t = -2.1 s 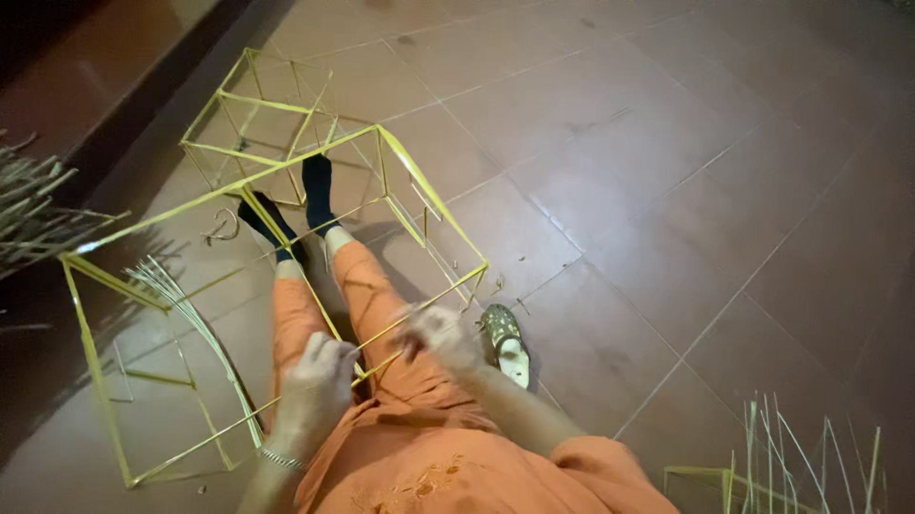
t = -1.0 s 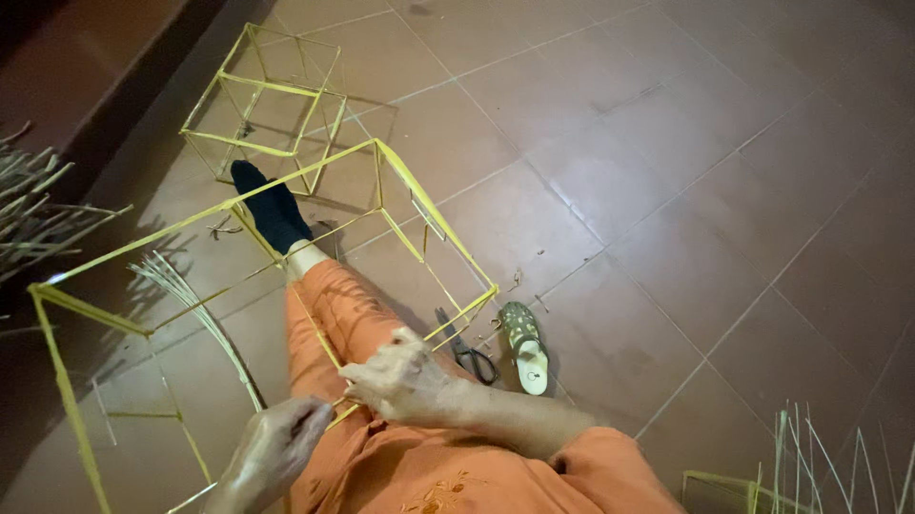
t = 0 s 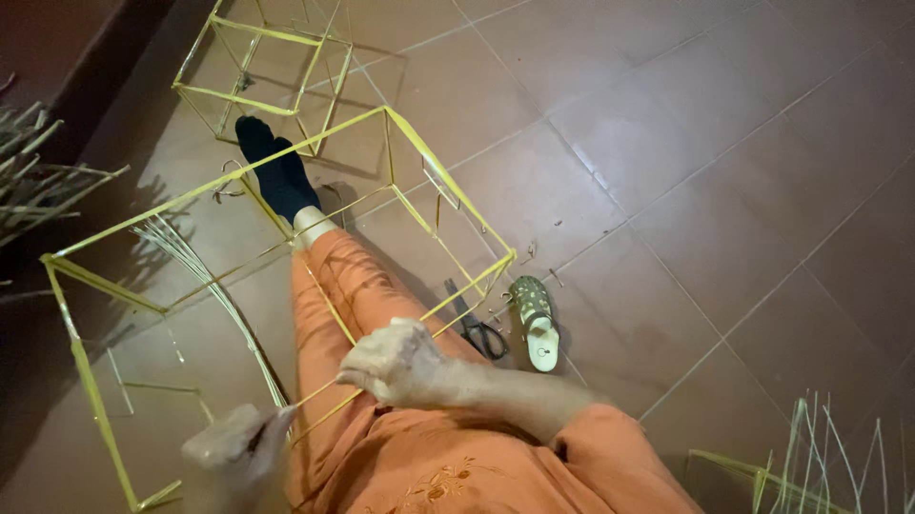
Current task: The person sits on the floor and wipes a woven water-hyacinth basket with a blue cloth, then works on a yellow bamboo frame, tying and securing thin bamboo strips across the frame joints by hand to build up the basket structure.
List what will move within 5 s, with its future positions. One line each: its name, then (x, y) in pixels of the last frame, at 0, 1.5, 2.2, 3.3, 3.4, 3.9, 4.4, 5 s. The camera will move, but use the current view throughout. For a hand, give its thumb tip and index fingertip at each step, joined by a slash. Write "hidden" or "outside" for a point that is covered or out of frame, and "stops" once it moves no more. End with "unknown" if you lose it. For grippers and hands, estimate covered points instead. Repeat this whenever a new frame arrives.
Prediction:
large yellow bamboo box frame: (279, 297) (306, 255) (316, 244) (330, 247) (332, 244) (323, 240) (311, 245) (300, 249)
left hand: (287, 416)/(274, 416) (277, 369)/(272, 352) (153, 303)/(166, 304) (144, 253)/(143, 254) (155, 250)/(154, 251) (153, 236)/(161, 245) (173, 316)/(194, 328) (174, 335)/(171, 344)
right hand: (339, 384)/(350, 374) (306, 348)/(305, 341) (286, 350)/(295, 343) (285, 358)/(293, 353) (286, 356)/(294, 352) (287, 348)/(293, 342) (289, 346)/(286, 335) (292, 340)/(276, 319)

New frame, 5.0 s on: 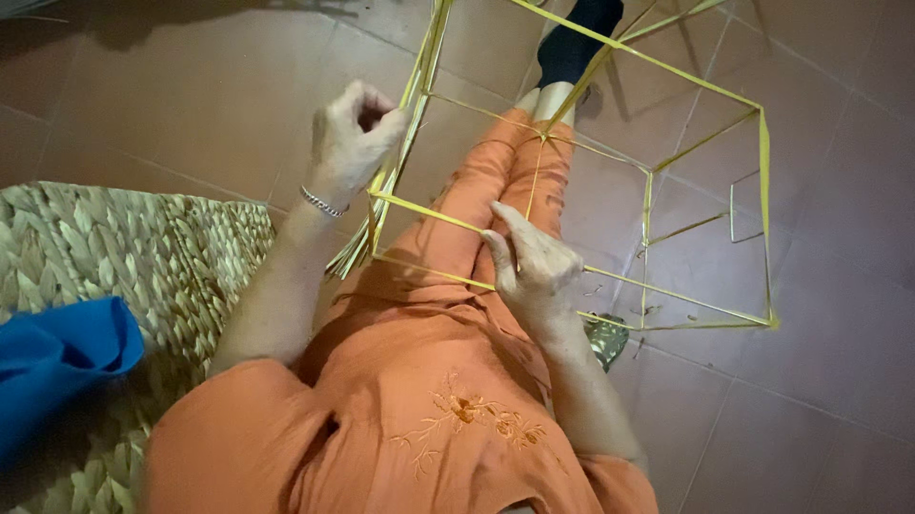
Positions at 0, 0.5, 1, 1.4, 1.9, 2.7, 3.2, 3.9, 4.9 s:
large yellow bamboo box frame: (569, 168) (563, 167) (565, 166) (560, 164) (557, 163) (556, 163) (559, 161) (582, 139) (631, 146)
left hand: (403, 110)/(391, 111) (385, 136)/(402, 150) (390, 136)/(397, 154) (392, 152)/(404, 185) (361, 181)/(389, 175) (387, 184)/(379, 178) (414, 201)/(425, 181) (407, 170)/(428, 154) (419, 74)/(434, 73)
right hand: (486, 232)/(499, 206) (490, 233)/(501, 210) (488, 230)/(501, 207) (495, 233)/(501, 214) (492, 225)/(501, 205) (495, 220)/(504, 202) (498, 222)/(507, 202) (569, 170)/(577, 155) (671, 182)/(702, 165)

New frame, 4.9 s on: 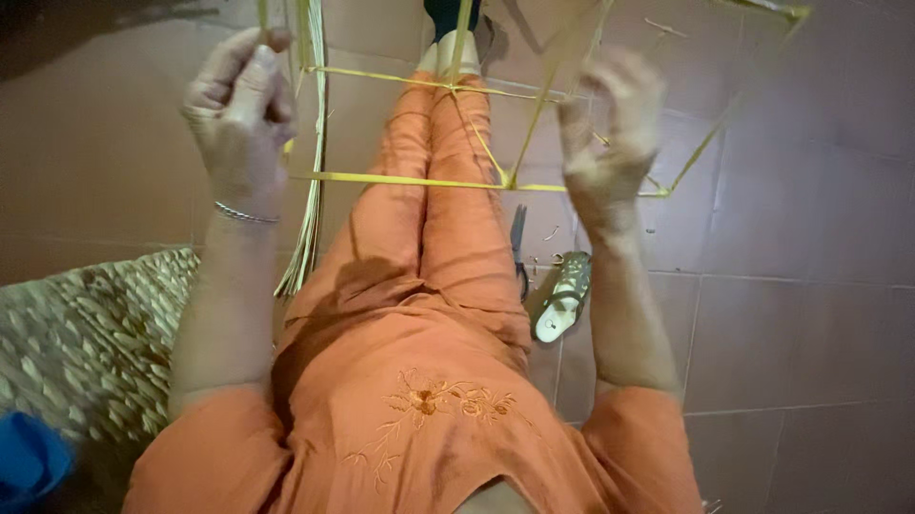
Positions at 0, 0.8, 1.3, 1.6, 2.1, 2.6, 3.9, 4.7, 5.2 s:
large yellow bamboo box frame: (508, 71) (498, 16) (460, 40) (450, 41) (448, 48) (444, 58) (461, 57) (458, 101) (446, 102)
left hand: (265, 52)/(282, 46) (388, 119)/(384, 106) (399, 157)/(403, 143) (394, 153)/(389, 148) (382, 163)/(368, 158) (378, 181)/(351, 174) (404, 174)/(411, 169) (406, 258)/(428, 212) (399, 221)/(401, 214)
right hand: (557, 98)/(580, 72) (514, 130)/(524, 132) (493, 149)/(512, 153) (502, 160)/(520, 157) (576, 189)/(608, 170) (655, 170)/(654, 160) (462, 222)/(485, 243) (458, 247)/(481, 262) (445, 252)/(461, 240)

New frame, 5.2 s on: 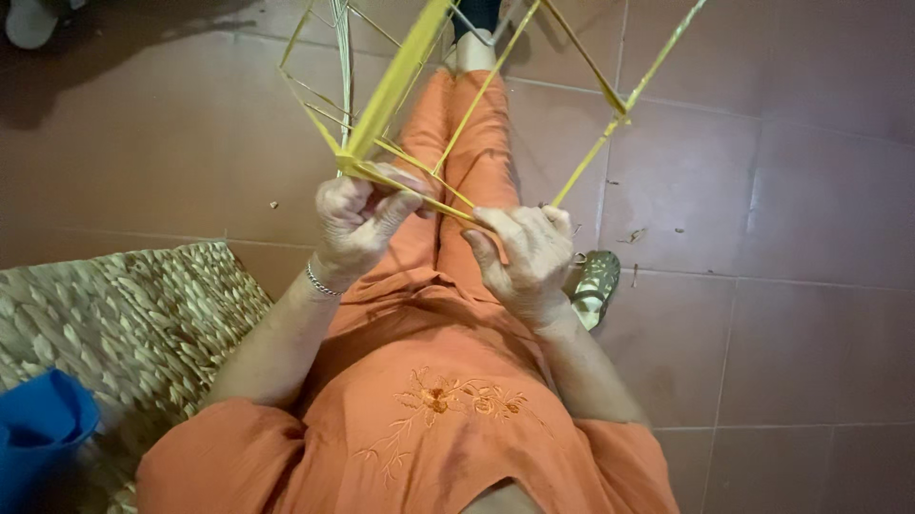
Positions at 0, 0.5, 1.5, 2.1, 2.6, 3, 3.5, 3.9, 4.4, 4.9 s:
large yellow bamboo box frame: (465, 71) (465, 68) (449, 70) (450, 91) (441, 97) (447, 93) (455, 116) (458, 123) (456, 113) (437, 101)
left hand: (417, 197)/(419, 190) (423, 207)/(423, 194) (323, 176)/(323, 174) (302, 190)/(309, 182) (371, 222)/(378, 209) (368, 224)/(372, 208) (381, 261)/(387, 254) (391, 275)/(397, 267) (367, 242)/(368, 229) (389, 238)/(380, 219)
right hand: (463, 228)/(479, 215) (457, 216)/(452, 222) (430, 248)/(445, 242) (535, 208)/(521, 176) (508, 211)/(506, 211) (588, 178)/(588, 134) (529, 232)/(532, 219) (569, 219)/(582, 208) (499, 194)/(507, 184) (476, 190)/(484, 184)

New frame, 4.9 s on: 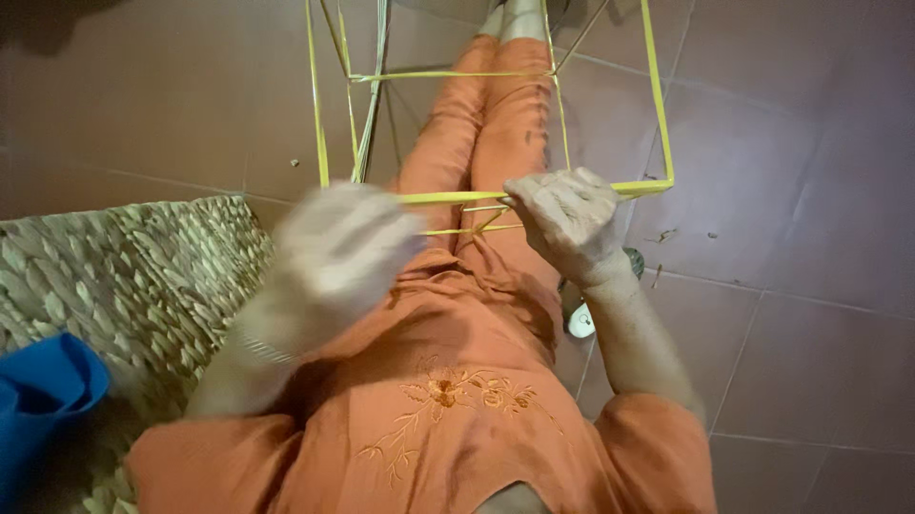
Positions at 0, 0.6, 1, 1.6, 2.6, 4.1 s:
large yellow bamboo box frame: (479, 93) (479, 73) (491, 56) (481, 45) (485, 79) (446, 81)
left hand: (410, 242)/(402, 223) (446, 211)/(450, 201) (458, 204)/(444, 219) (443, 217)/(439, 211) (349, 232)/(374, 205) (532, 208)/(530, 204)
right hand: (507, 191)/(517, 187) (501, 202)/(510, 189) (483, 203)/(495, 198) (478, 207)/(484, 199) (546, 201)/(537, 185) (558, 196)/(574, 165)

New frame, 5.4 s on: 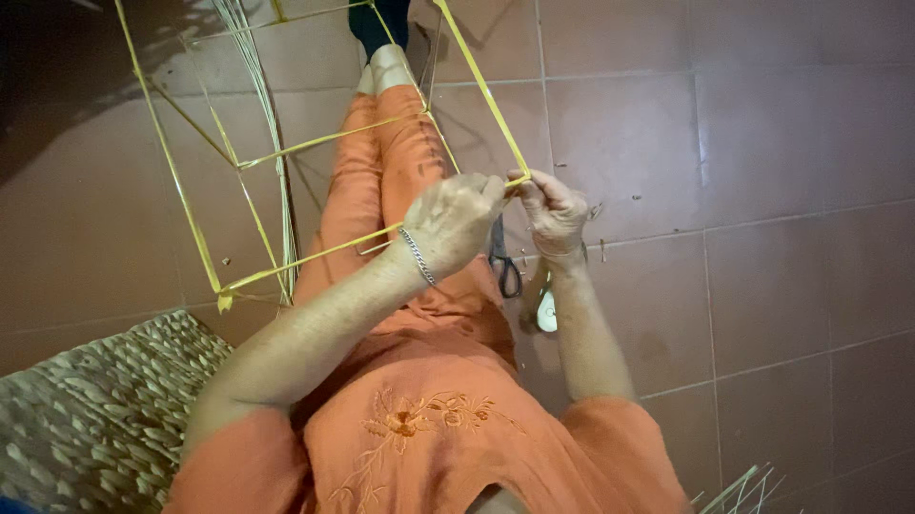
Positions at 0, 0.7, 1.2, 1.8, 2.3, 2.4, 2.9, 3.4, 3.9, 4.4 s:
large yellow bamboo box frame: (322, 121) (314, 130) (309, 142) (269, 138) (393, 111) (391, 110) (382, 123) (384, 109) (381, 111) (395, 108)
left hand: (500, 202)/(495, 190) (495, 200)/(485, 192) (492, 200)/(485, 200) (333, 210)/(297, 241) (288, 191)/(300, 189) (290, 190)/(303, 187) (288, 197)/(296, 185) (288, 190)/(299, 183) (258, 209)/(288, 219) (268, 203)/(283, 193)
right hand: (519, 180)/(515, 171) (512, 184)/(508, 169) (481, 237)/(485, 215) (450, 178)/(430, 170) (515, 148)/(496, 125) (511, 149)/(492, 122) (423, 217)/(434, 207) (462, 214)/(474, 204) (498, 192)/(486, 182) (478, 214)/(470, 206)

